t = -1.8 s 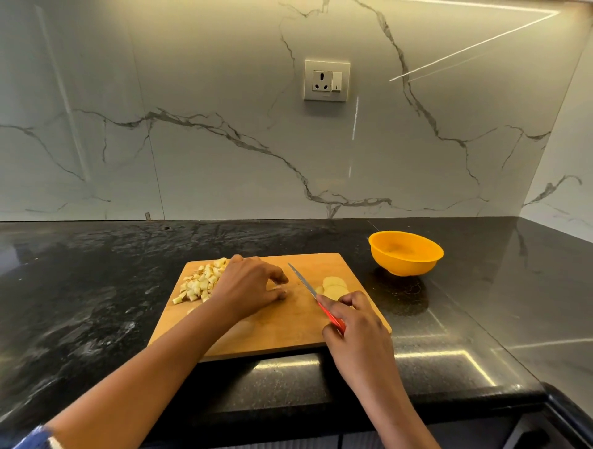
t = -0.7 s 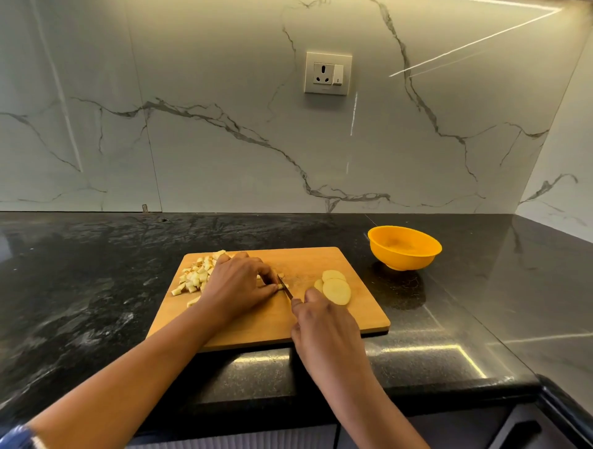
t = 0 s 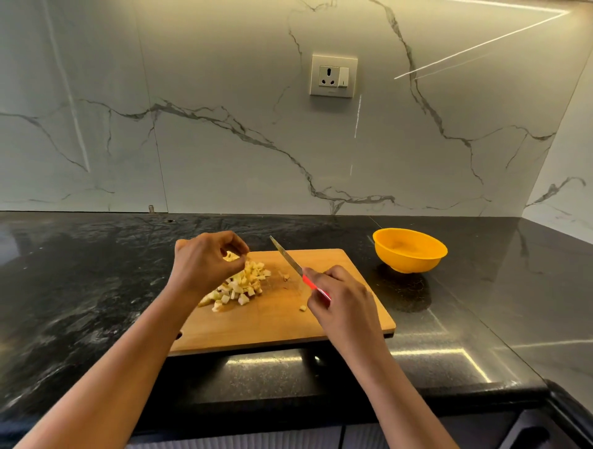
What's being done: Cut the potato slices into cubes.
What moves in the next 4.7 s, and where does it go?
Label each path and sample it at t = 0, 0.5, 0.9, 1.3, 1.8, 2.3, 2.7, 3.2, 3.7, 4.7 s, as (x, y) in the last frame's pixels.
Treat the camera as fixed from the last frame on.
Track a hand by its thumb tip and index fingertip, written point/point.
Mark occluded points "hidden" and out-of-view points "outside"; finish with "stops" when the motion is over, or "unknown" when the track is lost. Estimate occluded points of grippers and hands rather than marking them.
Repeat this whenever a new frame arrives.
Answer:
red-handled knife: (300, 270) (329, 269) (328, 270) (326, 273) (310, 286) (302, 290) (300, 288) (297, 281) (326, 273) (358, 253)
left hand: (250, 256)/(250, 248) (304, 315)/(314, 309) (262, 266)/(261, 258) (296, 271)/(287, 263) (287, 271)/(283, 265) (288, 270)/(283, 266) (289, 269)/(284, 265) (246, 249)/(248, 244) (295, 285)/(302, 275) (259, 253)/(257, 243)
right hand: (307, 293)/(300, 265) (333, 283)/(335, 258) (332, 284)/(333, 261) (330, 285)/(332, 260) (316, 294)/(311, 266) (304, 293)/(303, 266) (298, 290)/(297, 267) (307, 317)/(297, 283) (334, 294)/(331, 259) (365, 271)/(363, 244)

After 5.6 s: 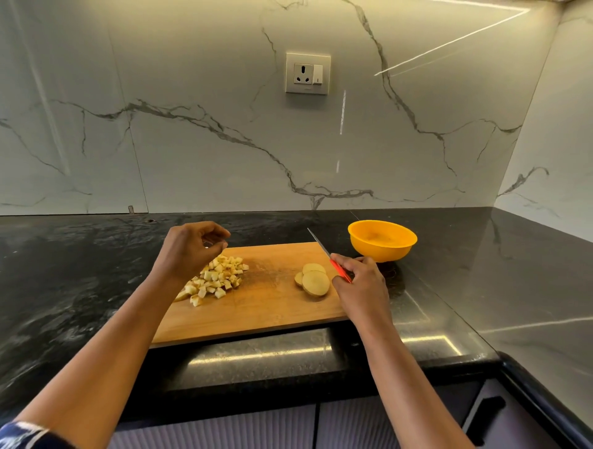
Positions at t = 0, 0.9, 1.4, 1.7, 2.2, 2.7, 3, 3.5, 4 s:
red-handled knife: (331, 256) (328, 257) (331, 258) (332, 257) (311, 262) (287, 279) (283, 282) (277, 278) (273, 273)
large potato slice: (316, 284) (316, 284) (316, 284) (314, 280) (260, 276) (267, 278) stops
left hand: (225, 244)/(227, 231) (218, 226)/(217, 217) (309, 289)/(311, 251) (324, 296)/(324, 265) (270, 287)/(261, 257) (263, 282)/(264, 268) (256, 286)/(262, 276) (265, 285)/(264, 280) (266, 284)/(261, 284)
right hand: (336, 271)/(335, 245) (334, 272)/(334, 247) (337, 272)/(336, 246) (336, 271)/(337, 246) (317, 274)/(314, 250) (292, 284)/(290, 255) (288, 289)/(282, 262) (281, 288)/(275, 267) (278, 282)/(272, 276)

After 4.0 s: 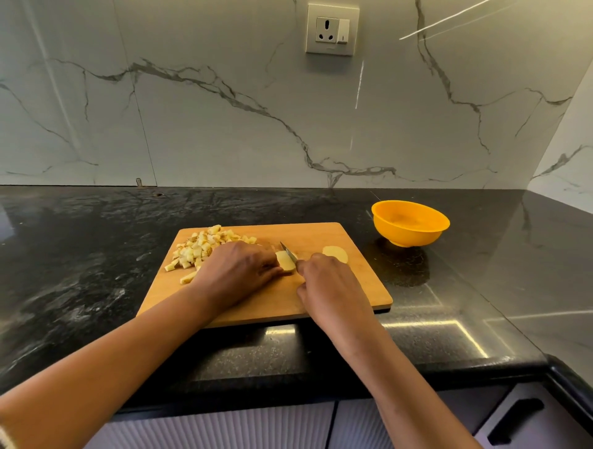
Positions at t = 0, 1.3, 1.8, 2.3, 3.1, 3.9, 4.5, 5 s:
red-handled knife: (292, 256) (295, 270) (298, 282) (297, 277) (306, 278) (279, 260) (299, 283) (281, 269)
left hand: (284, 268)/(278, 267) (280, 267)/(283, 259) (281, 266)/(282, 257) (277, 267)/(281, 259) (278, 267)/(281, 257) (277, 264)/(275, 257) stops
right hand: (297, 266)/(290, 260) (294, 276)/(290, 251) (302, 299)/(292, 278) (295, 284)/(289, 264) (307, 288)/(297, 250) (277, 279)/(277, 273) (300, 296)/(295, 253) (279, 279)/(276, 258)

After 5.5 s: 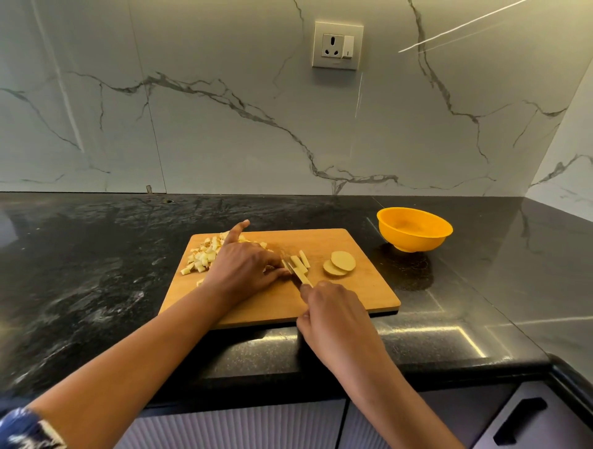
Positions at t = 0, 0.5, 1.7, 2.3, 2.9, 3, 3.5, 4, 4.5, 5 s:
red-handled knife: (296, 280) (295, 279) (335, 261) (338, 263) (338, 265) (339, 265) (340, 264) (335, 269) (323, 278) (321, 277)
left hand: (291, 269)/(285, 260) (291, 269)/(289, 247) (321, 282)/(307, 240) (310, 278)/(311, 252) (312, 278)/(313, 256) (307, 274)/(318, 249) (287, 271)/(310, 258) (309, 278)/(286, 241) (316, 296)/(281, 250) (319, 302)/(284, 257)
right hand: (294, 295)/(291, 280) (293, 292)/(290, 263) (338, 274)/(337, 242) (339, 275)/(342, 242) (340, 276)/(340, 243) (341, 275)/(341, 243) (344, 276)/(345, 244) (338, 281)/(335, 250) (324, 290)/(322, 256) (323, 288)/(320, 259)

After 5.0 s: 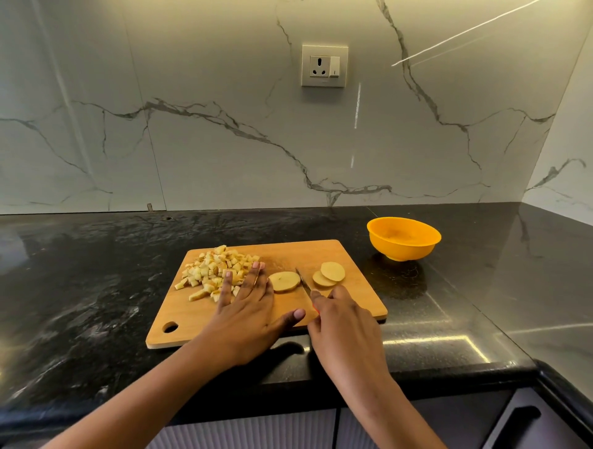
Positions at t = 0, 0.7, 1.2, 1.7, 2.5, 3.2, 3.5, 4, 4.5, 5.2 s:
red-handled knife: (307, 288) (311, 287) (315, 276) (315, 280) (313, 281) (304, 288) (297, 282) (301, 290) (295, 286) (296, 292)
left hand: (303, 313)/(274, 270) (286, 285)/(279, 265) (282, 272)/(281, 270) (234, 267)/(235, 268) (233, 259)/(233, 254) (291, 284)/(291, 267) (294, 284)/(291, 268) (291, 286)/(288, 264) (285, 285)/(282, 269) (285, 281)/(285, 264)
right hand: (308, 299)/(306, 271) (315, 294)/(313, 264) (319, 289)/(319, 257) (318, 292)/(317, 260) (317, 294)/(315, 262) (303, 297)/(300, 269) (298, 295)/(294, 283) (297, 300)/(295, 278) (293, 292)/(292, 270) (295, 305)/(293, 276)

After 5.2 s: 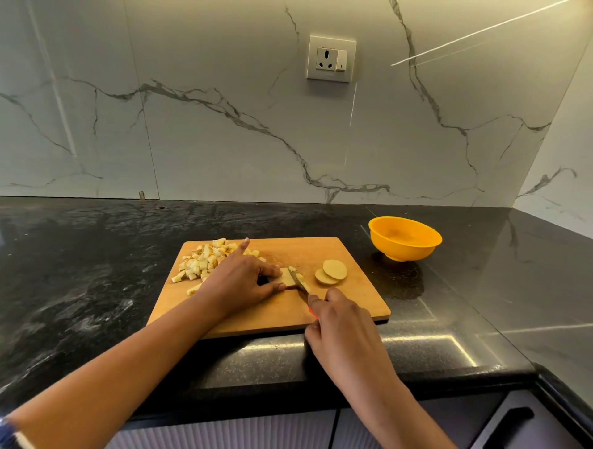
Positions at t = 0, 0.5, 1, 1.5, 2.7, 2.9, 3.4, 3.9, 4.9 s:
red-handled knife: (302, 290) (292, 280) (294, 291) (284, 282) (276, 281) (275, 280) (307, 260) (333, 259) (348, 251)
large potato slice: (288, 277) (287, 277) (288, 277) (288, 276) (286, 275) (285, 274) (284, 275) (285, 265) (257, 259)
left hand: (287, 278)/(287, 260) (284, 276)/(281, 262) (282, 276)/(280, 264) (281, 276)/(278, 263) (273, 272)/(274, 261) (273, 271)/(273, 261) (266, 262)/(271, 237) (297, 267)/(300, 263) (264, 243)/(270, 240)
right hand: (301, 303)/(298, 273) (288, 295)/(289, 269) (294, 311)/(289, 283) (281, 299)/(280, 282) (274, 300)/(274, 286) (277, 298)/(274, 290) (312, 274)/(308, 242) (334, 269)/(340, 240) (350, 263)/(353, 237)

